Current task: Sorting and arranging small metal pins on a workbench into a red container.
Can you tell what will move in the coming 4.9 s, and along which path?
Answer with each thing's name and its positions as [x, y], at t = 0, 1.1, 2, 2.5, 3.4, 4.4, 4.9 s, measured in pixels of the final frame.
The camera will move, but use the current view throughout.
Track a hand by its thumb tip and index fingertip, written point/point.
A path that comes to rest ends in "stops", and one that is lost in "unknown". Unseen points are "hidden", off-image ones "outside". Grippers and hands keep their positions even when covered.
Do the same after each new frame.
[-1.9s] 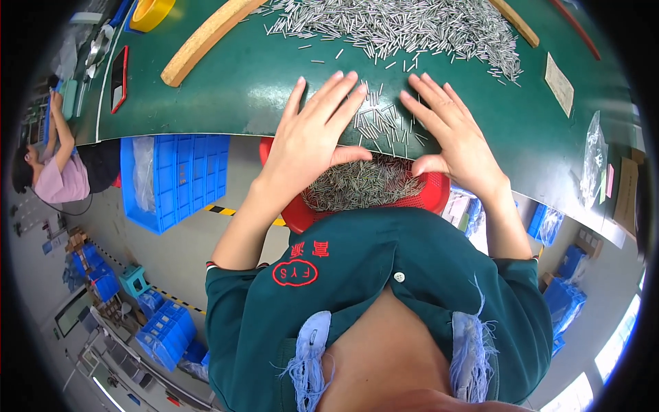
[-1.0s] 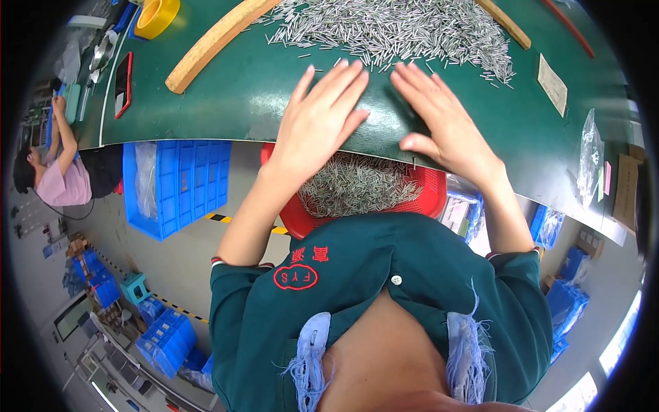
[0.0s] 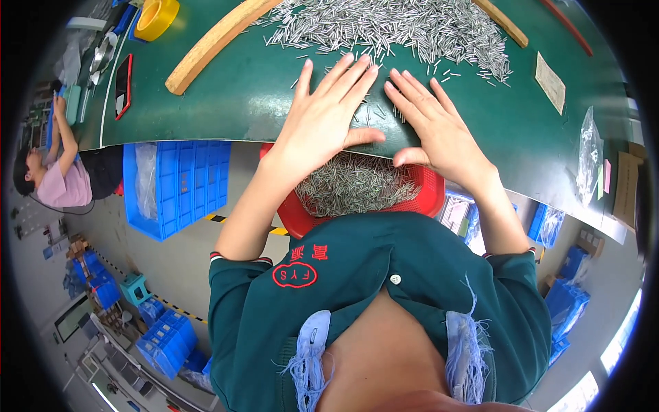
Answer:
bunch of small metal pins: [375, 107] [362, 105] [359, 104] [373, 111] [372, 121] [367, 41] [370, 114]
left hand: [378, 141]/[375, 69] [199, 74]/[190, 78] [196, 94]/[183, 72] [360, 187]/[367, 134] [363, 181]/[363, 107] unknown
right hand: [391, 170]/[389, 87] [393, 166]/[400, 88] [400, 170]/[416, 90] [399, 206]/[400, 126] [393, 196]/[383, 107] [379, 125]/[377, 48] [385, 203]/[379, 110]

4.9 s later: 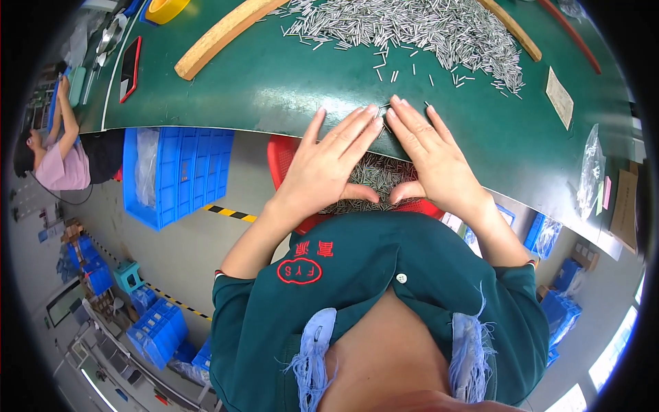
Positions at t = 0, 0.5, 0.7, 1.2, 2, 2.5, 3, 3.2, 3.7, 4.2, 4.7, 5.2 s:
bunch of small metal pins: [383, 115] [382, 121] [381, 124] [370, 132] [396, 36] [375, 76] [367, 78] [365, 78] [379, 72] [366, 80] [366, 82] [366, 90]
left hand: [373, 205]/[373, 120] [367, 205]/[371, 149] [371, 206]/[378, 155] [358, 176]/[355, 131] [391, 92]/[363, 27] unknown
right hand: [392, 206]/[393, 112] [401, 217]/[393, 140] [407, 219]/[392, 146] [382, 187]/[372, 106] [415, 115]/[439, 54] [395, 164]/[390, 67] [531, 123]/[503, 98] [536, 101]/[532, 86] [395, 113]/[431, 60] [440, 95]/[472, 52] [365, 137]/[396, 63] [444, 140]/[487, 84]

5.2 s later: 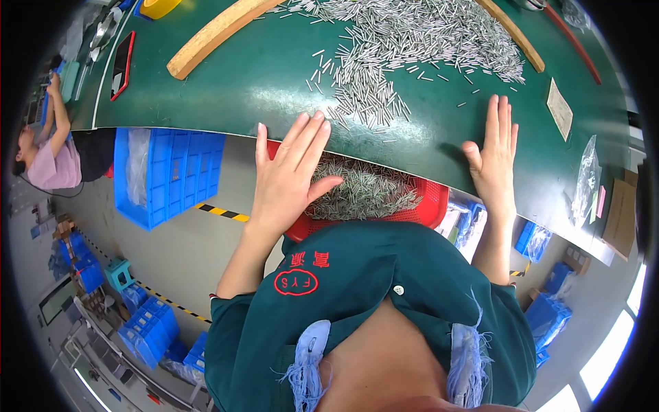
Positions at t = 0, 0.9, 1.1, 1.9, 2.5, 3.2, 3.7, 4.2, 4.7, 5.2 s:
bunch of small metal pins: [366, 95] [368, 99] [366, 102] [378, 119] [372, 130] [375, 132] [374, 135] [382, 144] [390, 159] [359, 80]
left hand: [341, 182]/[328, 122] [378, 194]/[388, 139] [370, 201]/[374, 142] [375, 183]/[374, 118] [338, 198]/[334, 142] [363, 207]/[377, 172] [357, 175]/[366, 130] [371, 184]/[380, 129] [370, 209]/[382, 153] [354, 211]/[360, 155]
right hand: [443, 149]/[490, 93] [399, 206]/[396, 122] [404, 219]/[392, 137] [399, 202]/[391, 114] [410, 226]/[401, 150] [410, 221]/[396, 170] [393, 195]/[385, 138] [395, 194]/[389, 124] [401, 214]/[393, 132] [387, 220]/[370, 148]

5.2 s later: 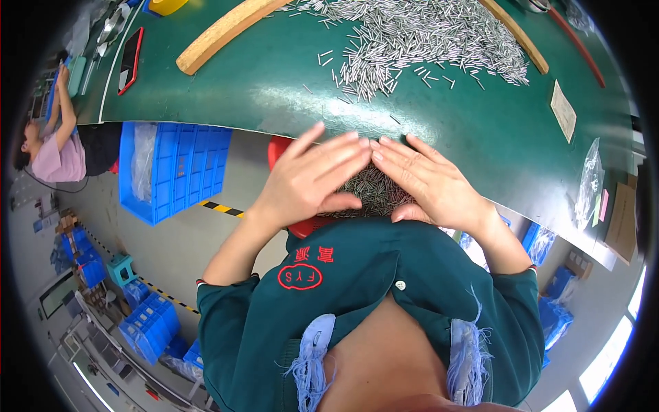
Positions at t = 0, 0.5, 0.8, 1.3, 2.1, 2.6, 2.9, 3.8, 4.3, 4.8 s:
bunch of small metal pins: [366, 78] [374, 86] [371, 115] [371, 121] [370, 121] [375, 89] [378, 89] [392, 111] [381, 116] [381, 123]
left hand: [359, 208]/[366, 152] [381, 174]/[378, 101] [366, 198]/[370, 127] [357, 203]/[358, 137] [366, 187]/[366, 114] [368, 187]/[368, 122] [378, 186]/[379, 109] [386, 185]/[383, 106] [370, 155]/[357, 79] [357, 165]/[337, 84]
right hand: [392, 217]/[376, 145] [386, 179]/[392, 92] [397, 215]/[397, 122] [403, 209]/[401, 134] [386, 199]/[379, 121] [396, 196]/[387, 121] [398, 198]/[391, 110] [391, 173]/[389, 84] [395, 179]/[394, 93] [432, 162]/[449, 84]

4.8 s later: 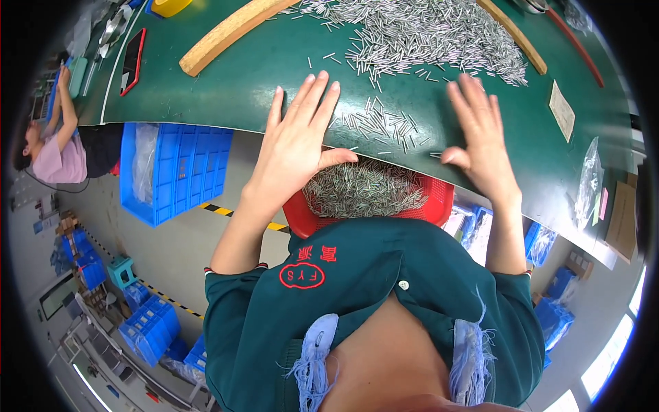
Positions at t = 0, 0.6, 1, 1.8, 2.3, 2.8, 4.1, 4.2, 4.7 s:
bunch of small metal pins: [383, 125] [391, 125] [386, 127] [370, 152] [392, 58] [391, 105] [385, 112] [382, 113] [379, 119]
left hand: [359, 166]/[340, 86] [365, 178]/[351, 97] [370, 190]/[363, 113] [361, 206]/[365, 132] [385, 124]/[363, 55] [382, 189]/[384, 115] [375, 201]/[383, 137] [379, 206]/[390, 140] [372, 168]/[363, 93]
right hand: [433, 163]/[450, 86] [408, 193]/[429, 99] [386, 209]/[411, 123] [381, 220]/[376, 137] [395, 151]/[423, 67] [391, 193]/[398, 106] [426, 174]/[456, 99] [408, 189]/[433, 105] [384, 191]/[395, 103]

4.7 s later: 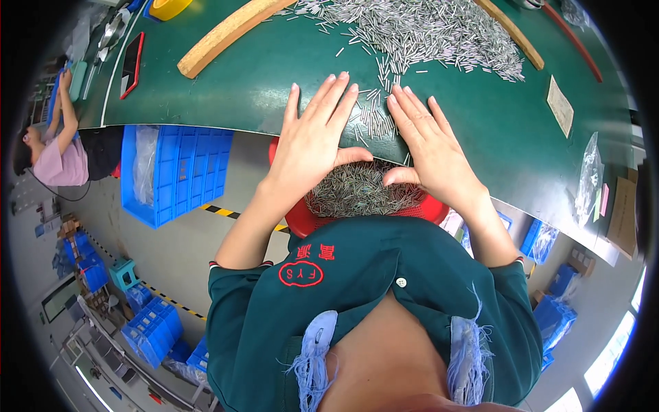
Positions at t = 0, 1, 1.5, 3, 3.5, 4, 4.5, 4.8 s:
bunch of small metal pins: [375, 117] [389, 111] [387, 122] [385, 130] [385, 145] [397, 45] [398, 54] [378, 79]
left hand: [369, 166]/[358, 92] [397, 125]/[396, 65] [380, 182]/[380, 97] [367, 214]/[382, 143] [379, 187]/[378, 107] [358, 155]/[345, 84] [397, 106]/[397, 41] [384, 160]/[378, 86]
right hand: [382, 189]/[390, 101] [393, 137]/[410, 65] [396, 193]/[404, 102] [408, 218]/[396, 133] [391, 203]/[387, 109] [428, 175]/[423, 108] [392, 123]/[406, 49] [379, 181]/[389, 90]

